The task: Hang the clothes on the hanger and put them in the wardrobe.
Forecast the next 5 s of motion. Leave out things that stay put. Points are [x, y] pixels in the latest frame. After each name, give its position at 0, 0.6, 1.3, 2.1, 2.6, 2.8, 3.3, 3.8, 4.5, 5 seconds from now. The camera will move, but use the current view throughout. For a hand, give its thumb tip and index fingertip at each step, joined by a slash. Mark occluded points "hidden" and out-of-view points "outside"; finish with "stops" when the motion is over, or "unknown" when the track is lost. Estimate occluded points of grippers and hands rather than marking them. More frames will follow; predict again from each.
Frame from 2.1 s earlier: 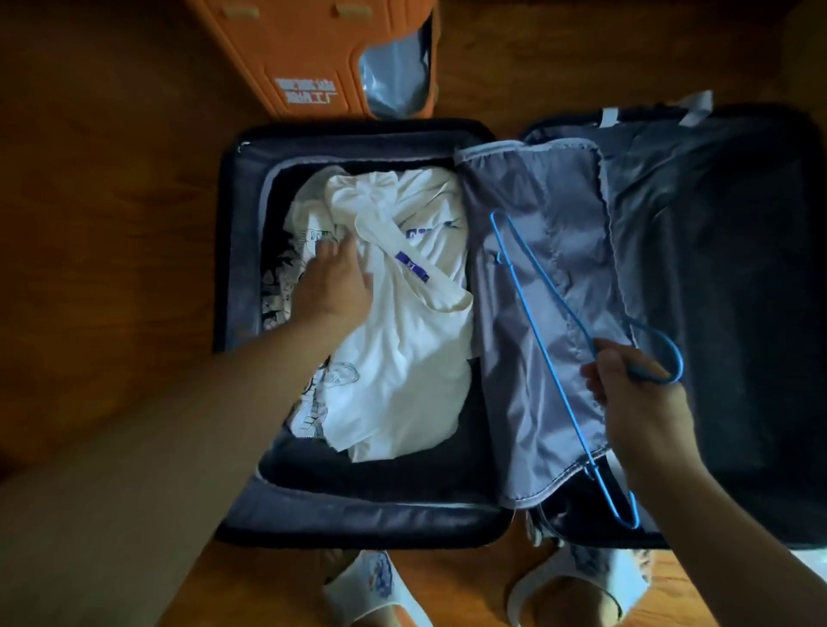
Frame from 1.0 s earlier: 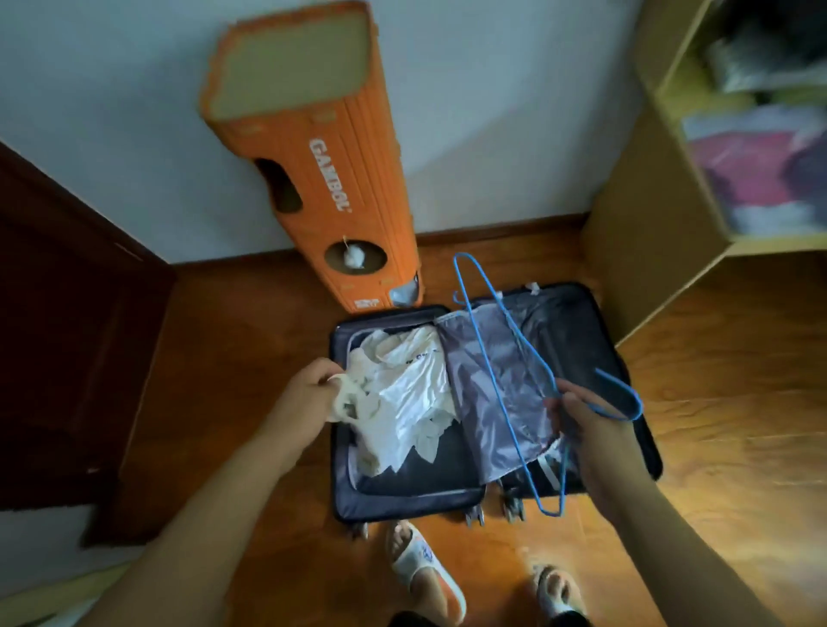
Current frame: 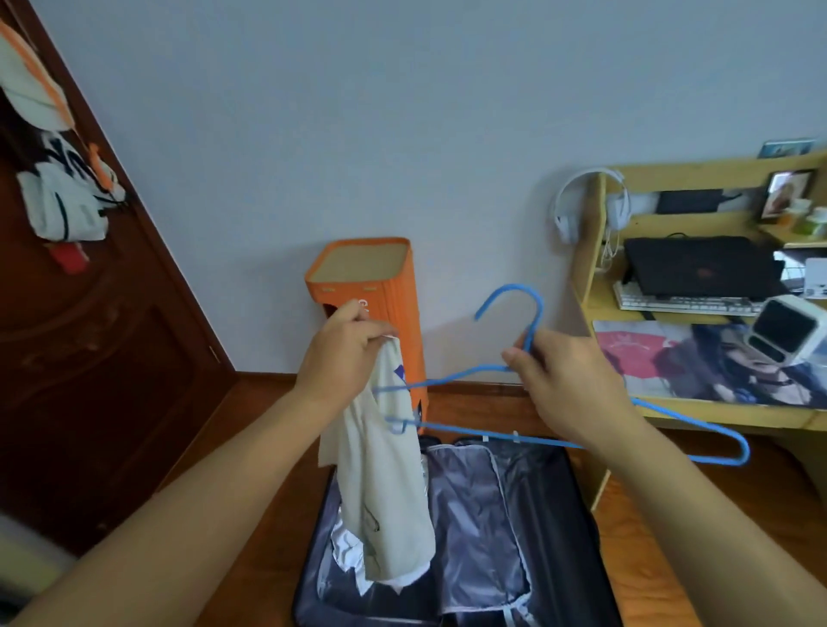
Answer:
white T-shirt with cartoon faces print: [385, 472] [418, 469] [408, 462] [406, 512] [398, 507] [391, 507] [365, 496] [372, 506] [403, 516] [385, 489]
blue wire hanger: [523, 401] [497, 395] [527, 416] [467, 387] [427, 354] [427, 355] [350, 333] [337, 431] [394, 374] [336, 321]
left hand: [379, 336]/[396, 328] [447, 349]/[437, 310] [322, 285]/[357, 286] [429, 356]/[399, 365] [405, 318]/[388, 349] [408, 321]/[386, 353] [328, 305]/[305, 351] [330, 418]/[308, 434] [346, 368]/[338, 371] [249, 337]/[238, 358]
right hand: [511, 340]/[528, 364] [527, 342]/[518, 365] [575, 358]/[573, 380] [484, 325]/[479, 349] [491, 437]/[484, 436] [435, 435]/[431, 422] [472, 473]/[453, 462] [539, 358]/[526, 362] [452, 341]/[459, 344] [519, 288]/[531, 260]

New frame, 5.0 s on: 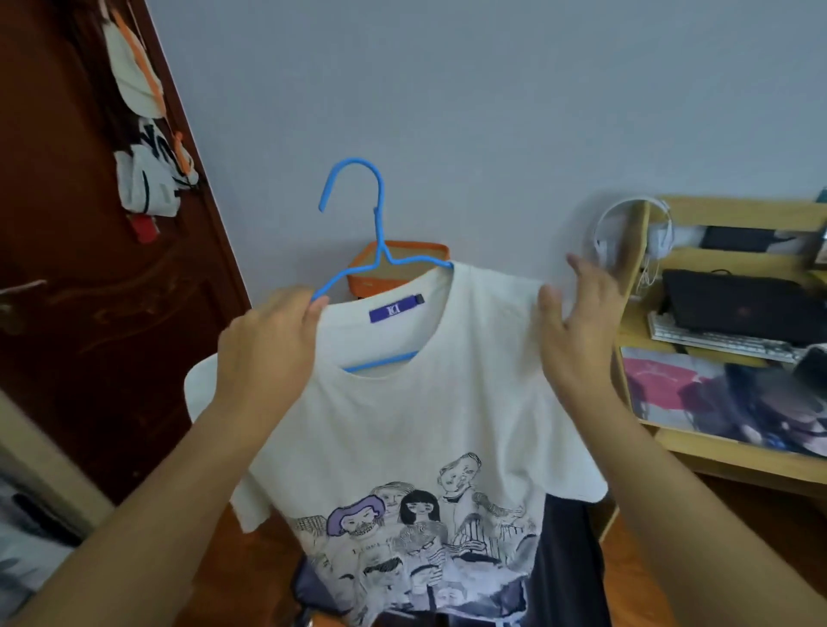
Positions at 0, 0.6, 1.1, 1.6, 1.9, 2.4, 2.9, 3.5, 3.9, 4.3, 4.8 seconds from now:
white T-shirt with cartoon faces print: [407, 446] [321, 473] [193, 453] [149, 444] [149, 446] [124, 427] outside outside hidden hidden hidden
blue wire hanger: [384, 297] [307, 336] [156, 361] [48, 302] [53, 294] [116, 283] outside outside hidden hidden hidden
left hand: [313, 299]/[299, 317] [234, 329]/[236, 324] [67, 357]/[116, 342] outside outside [26, 293]/[37, 275] outside unknown
right hand: [547, 289]/[561, 267] [451, 294]/[439, 305] [262, 263]/[280, 291] [298, 325]/[293, 346] [333, 317]/[320, 325] [164, 261]/[181, 268] outside outside unknown

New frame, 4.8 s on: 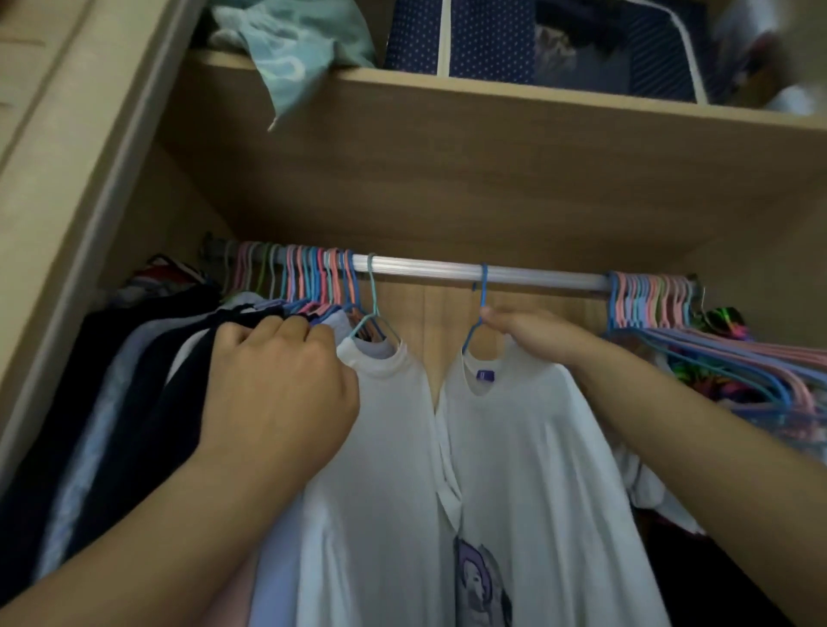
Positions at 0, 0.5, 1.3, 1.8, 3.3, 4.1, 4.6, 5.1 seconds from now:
white T-shirt with cartoon faces print: [530, 504] [330, 563] [295, 585] [295, 585] hidden hidden hidden hidden
blue wire hanger: [485, 339] [344, 320] [372, 324] [372, 324] hidden hidden hidden hidden
blue wire hanger: hidden hidden [624, 371] [560, 382] hidden hidden hidden hidden
left hand: [318, 368]/[306, 374] [311, 312]/[320, 300] [396, 442]/[380, 431] [487, 549]/[468, 520] unknown
right hand: [490, 299]/[484, 318] [298, 359]/[291, 346] [732, 362]/[723, 344] [699, 414]/[685, 386] unknown

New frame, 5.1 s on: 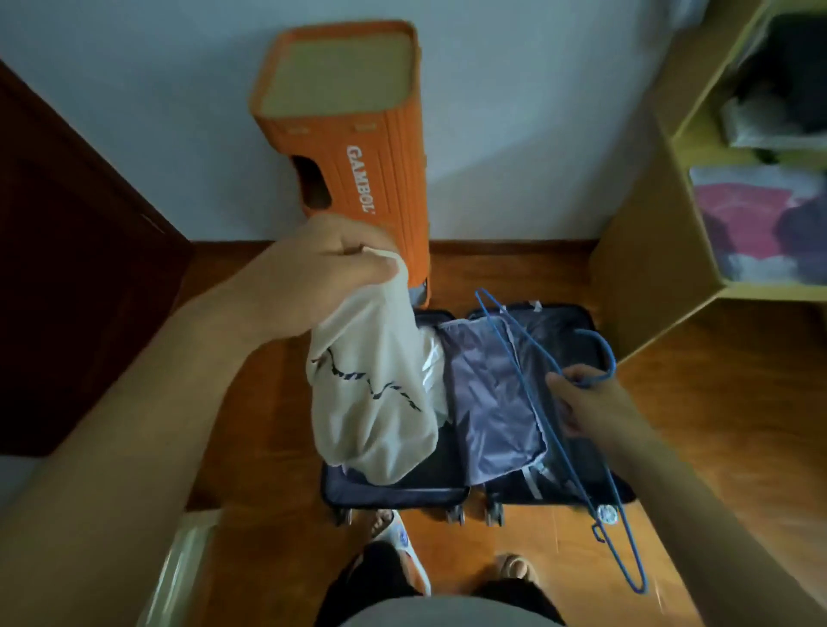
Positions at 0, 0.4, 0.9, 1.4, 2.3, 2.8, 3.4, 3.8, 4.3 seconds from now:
white T-shirt with dark lettering: [371, 381] [518, 514] [573, 528] [542, 532] [561, 594] [698, 581] [666, 528] [532, 538] [494, 536]
blue wire hanger: [558, 420] [627, 395] [805, 466] outside [750, 560] outside outside outside [718, 556]
left hand: [402, 267]/[376, 286] [641, 452]/[620, 439] [506, 438]/[503, 455] [572, 460]/[592, 510] [570, 554]/[533, 570] [658, 507]/[675, 550] [651, 565]/[819, 523] [478, 483]/[512, 374] [618, 554]/[668, 464]
right hand: [546, 379]/[558, 399] [577, 402]/[606, 380] [762, 426]/[770, 436] outside [699, 541]/[740, 583] outside outside outside [704, 500]/[736, 542]

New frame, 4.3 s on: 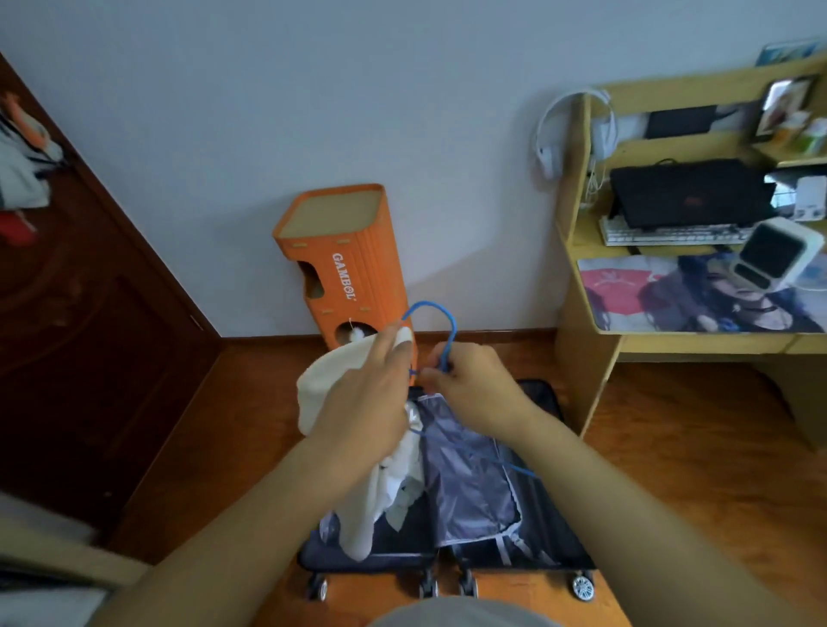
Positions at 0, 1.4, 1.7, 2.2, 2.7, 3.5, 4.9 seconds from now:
white T-shirt with dark lettering: [362, 446] [389, 397] [383, 414] [371, 407] [371, 417] [375, 402] [385, 439]
blue wire hanger: [433, 394] [488, 294] [454, 290] [405, 262] [325, 300] [338, 293] [360, 309]
left hand: [386, 396]/[409, 351] [445, 250]/[413, 259] [442, 245]/[408, 266] [386, 227]/[353, 264] [301, 276]/[290, 278] [306, 270]/[297, 277] [326, 274]/[319, 293]
right hand: [427, 368]/[435, 382] [498, 238]/[504, 252] [469, 194]/[459, 223] [426, 380]/[423, 349] [540, 400]/[507, 396] [520, 280]/[514, 250] [419, 266]/[444, 291]

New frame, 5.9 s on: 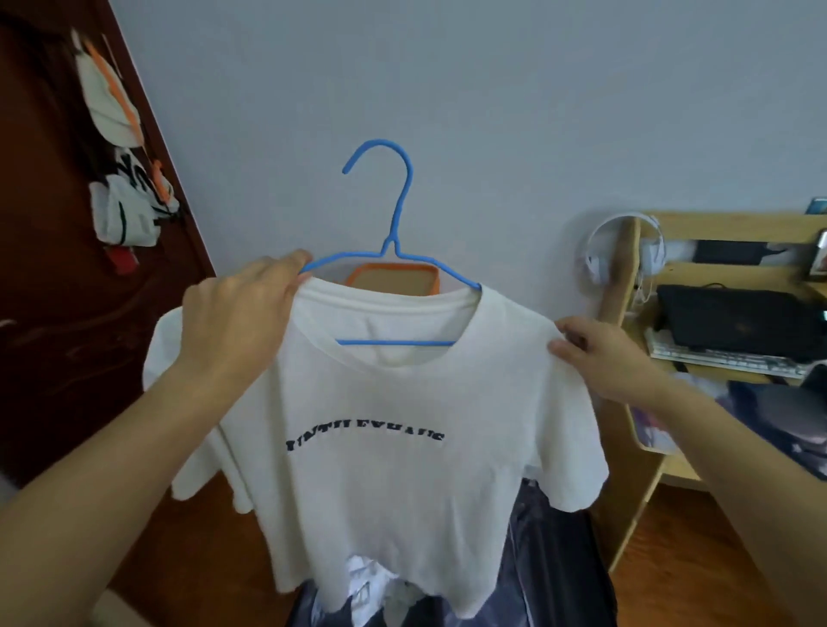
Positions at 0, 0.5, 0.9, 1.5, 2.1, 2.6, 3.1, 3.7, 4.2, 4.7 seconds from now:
white T-shirt with dark lettering: [381, 433] [281, 465] [120, 514] outside outside outside outside outside outside outside
blue wire hanger: [392, 291] [283, 342] [108, 325] outside outside outside outside outside hidden hidden
left hand: [297, 274]/[299, 252] [176, 333]/[172, 321] outside outside outside outside outside outside unknown
right hand: [549, 344]/[548, 345] [459, 373]/[457, 365] [268, 314]/[280, 294] outside outside outside outside outside unknown

